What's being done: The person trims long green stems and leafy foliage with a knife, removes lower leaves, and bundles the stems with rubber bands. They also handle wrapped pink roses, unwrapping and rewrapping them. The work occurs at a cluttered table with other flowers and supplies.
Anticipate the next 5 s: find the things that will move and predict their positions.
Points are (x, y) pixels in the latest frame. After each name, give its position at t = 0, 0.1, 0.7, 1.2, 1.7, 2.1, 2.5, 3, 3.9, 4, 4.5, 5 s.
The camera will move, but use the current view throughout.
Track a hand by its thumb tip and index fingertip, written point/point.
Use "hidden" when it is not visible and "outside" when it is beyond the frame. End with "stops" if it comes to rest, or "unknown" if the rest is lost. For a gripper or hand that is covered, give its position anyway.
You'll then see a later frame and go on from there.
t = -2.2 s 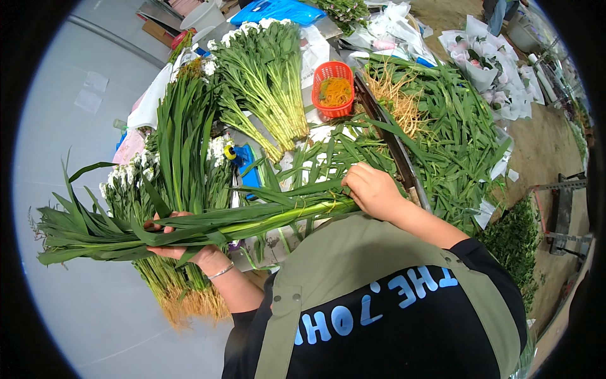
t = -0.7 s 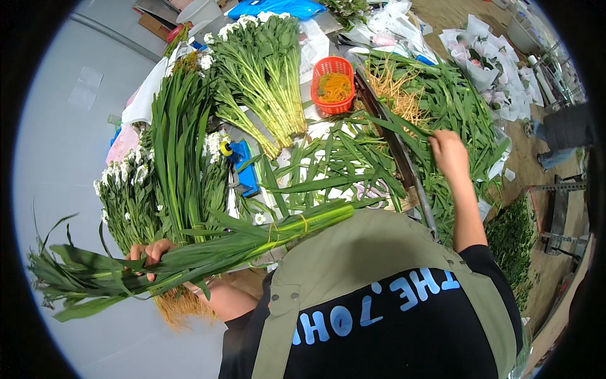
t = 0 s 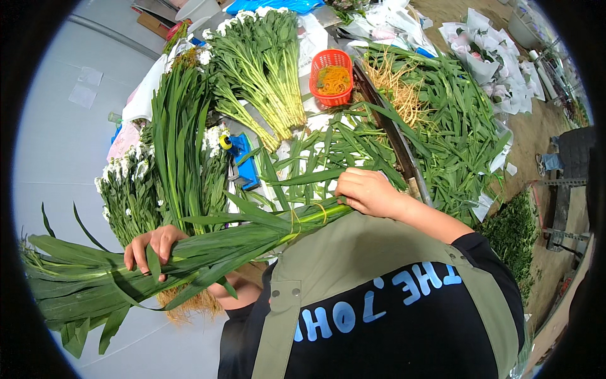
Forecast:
banded bundle of long green leafy stalks: (180, 261) (181, 260) (185, 261) (181, 265) (173, 218) (192, 208) (199, 198) (261, 183) (194, 195) (195, 193) (195, 166) (181, 72)
left hand: (146, 275)/(130, 270) (147, 278)/(130, 271) (146, 279)/(128, 269) (142, 282)/(129, 279) (148, 218)/(150, 215) (172, 201)/(174, 199) (167, 196)/(170, 190) (183, 148)/(195, 122) (147, 204)/(157, 177) (146, 203)/(156, 176) (157, 173)/(173, 150) (167, 161)/(157, 151)
right hand: (346, 200)/(342, 194) (351, 196)/(347, 192) (370, 197)/(359, 182) (459, 131)/(459, 119) (312, 179)/(313, 179) (351, 121)/(343, 127) (362, 198)/(356, 178) (341, 199)/(345, 189) (375, 187)/(369, 171) (359, 199)/(354, 186) (363, 173)/(366, 147) (355, 168)/(346, 143)

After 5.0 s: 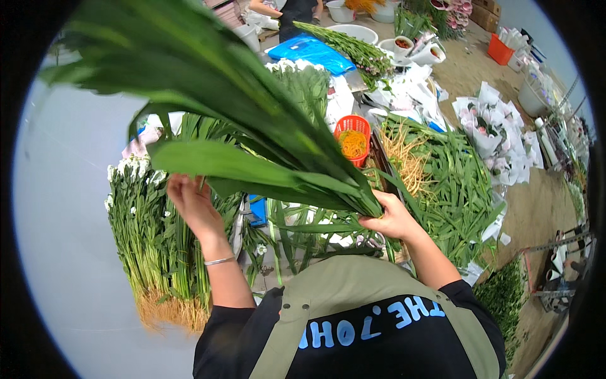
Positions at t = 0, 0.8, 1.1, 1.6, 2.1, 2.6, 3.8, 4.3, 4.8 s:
banded bundle of long green leafy stalks: (232, 104) (279, 77) (231, 62) (214, 114) (165, 158) (190, 182) (194, 197) (187, 201) (160, 208)
bunch of tied long green leafy stalks: (208, 131) (208, 131) (208, 131) (208, 131) (208, 131) (208, 131) (183, 182) (181, 184) (165, 187)
left hand: (201, 177)/(192, 166) (345, 206)/(348, 188) (335, 212)/(330, 183) (268, 220)/(263, 206) (179, 242)/(167, 231) (197, 250)/(179, 243) (186, 261)/(184, 260) (176, 254)/(184, 254) (169, 269)/(171, 261)
right hand: (360, 222)/(356, 201) (348, 196)/(353, 186) (341, 195)/(342, 190) (326, 189)/(321, 196) (352, 171)/(347, 176) (298, 205)/(300, 191) (199, 244)/(205, 258) (190, 247)/(197, 251) (178, 254)/(183, 244)

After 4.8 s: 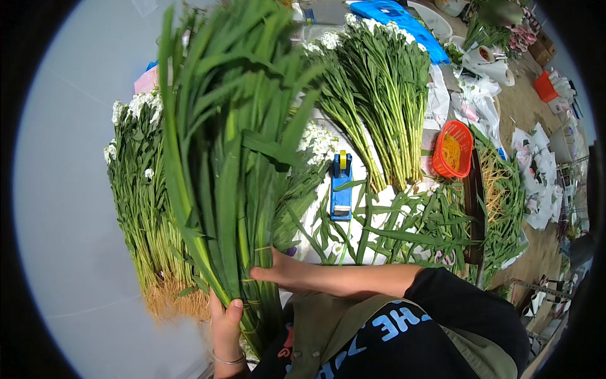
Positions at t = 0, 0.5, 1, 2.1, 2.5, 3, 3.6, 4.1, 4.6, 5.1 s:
banded bundle of long green leafy stalks: (199, 180) (176, 77) (258, 40) (256, 63) stops
bunch of tied long green leafy stalks: (248, 171) (228, 49) (274, 25) (278, 53) stops
left hand: (237, 298)/(223, 271) (246, 154)/(227, 130) (289, 64)/(282, 57) (187, 203)/(227, 184) (174, 343)/(189, 264) outside outside outside outside outside/(484, 363)
right hand: (249, 273)/(242, 245) (246, 113)/(267, 71) (292, 51)/(303, 40) (402, 172)/(396, 168) (424, 236)/(417, 222) outside outside outside outside outside

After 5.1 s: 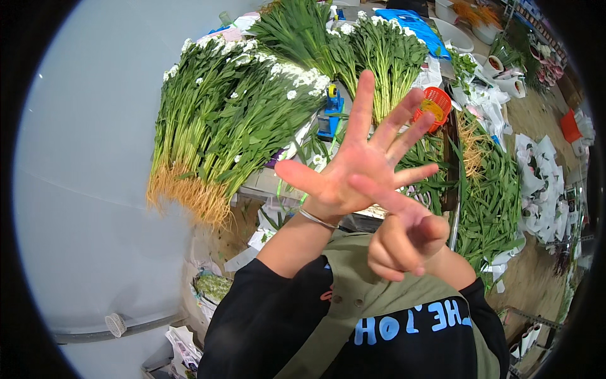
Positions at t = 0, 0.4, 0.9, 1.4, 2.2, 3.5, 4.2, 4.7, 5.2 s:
bunch of white stock flowers: (258, 128) (258, 128) (258, 128) (258, 128) (258, 128) (259, 138) (258, 26) (325, 65) (303, 145)
long lever knife with blue handle: (453, 180) (453, 180) (453, 180) (453, 180) (453, 180) (453, 180) (453, 180) (450, 194) (477, 192)
left hand: (257, 168)/(359, 73) (271, 142)/(370, 76) (313, 125)/(381, 88) (321, 130)/(383, 98) (370, 132)/(390, 131) (242, 153)/(233, 146) (228, 36)/(263, 28) (254, 69)/(281, 55) (269, 130)/(286, 122)
right hand: (438, 211)/(350, 182) (377, 245)/(362, 179) (376, 218)/(364, 171) (378, 219)/(366, 171) (385, 180)/(370, 134) (335, 177)/(333, 171) (346, 177)/(345, 160) (442, 273)/(457, 269) (473, 282)/(487, 273)

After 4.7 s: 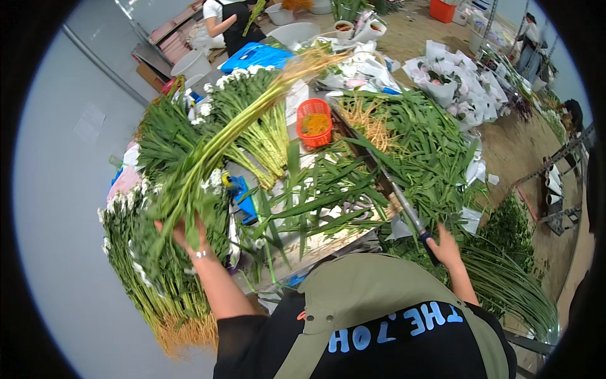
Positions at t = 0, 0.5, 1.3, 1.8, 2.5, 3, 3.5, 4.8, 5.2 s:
bunch of white stock flowers: (208, 161) (245, 232) (274, 181) (279, 176) (286, 175) (260, 184) (232, 157) (230, 152) (207, 177)
long lever knife with blue handle: (383, 175) (399, 165) (355, 56) (353, 55) (392, 162) (379, 171) (374, 165) stops
left hand: (156, 222)/(166, 194) (205, 254)/(213, 236) (257, 184)/(264, 175) (264, 177)/(271, 169) (272, 179)/(277, 171) (263, 177)/(270, 170) (240, 178)/(255, 157) (229, 165)/(244, 137) (206, 161)/(204, 153)
right hand: (429, 239)/(440, 223) (455, 237)/(462, 217) outside outside (448, 242)/(454, 234) (419, 250)/(428, 235) (340, 197)/(332, 167) (315, 185)/(308, 192) (323, 191)/(320, 189)

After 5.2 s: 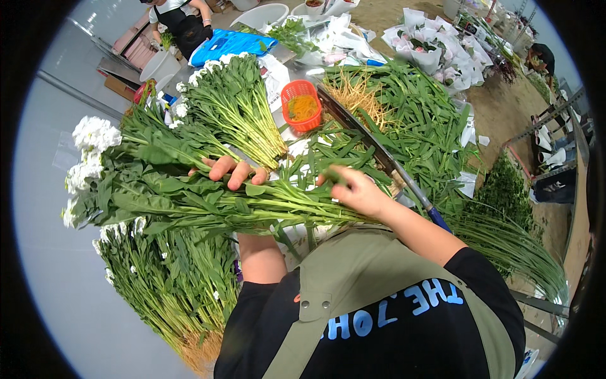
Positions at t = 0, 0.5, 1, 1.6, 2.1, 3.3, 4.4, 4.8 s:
bunch of white stock flowers: (199, 194) (206, 161) (209, 140) (210, 151) (262, 101) (303, 102) (296, 109) (246, 104)
left hand: (195, 177)/(191, 170) (209, 170)/(209, 125) (223, 160)/(232, 112) (246, 155)/(259, 125) (303, 161)/(294, 141) (300, 181)/(294, 159) (307, 183)/(297, 155) (289, 160)/(274, 141)
right hand: (330, 185)/(326, 182) (325, 186)/(326, 167) (337, 191)/(312, 181) (340, 194)/(325, 189) (345, 168)/(346, 163) (335, 160)/(337, 135) (327, 158)/(327, 142) (332, 135)/(326, 131)

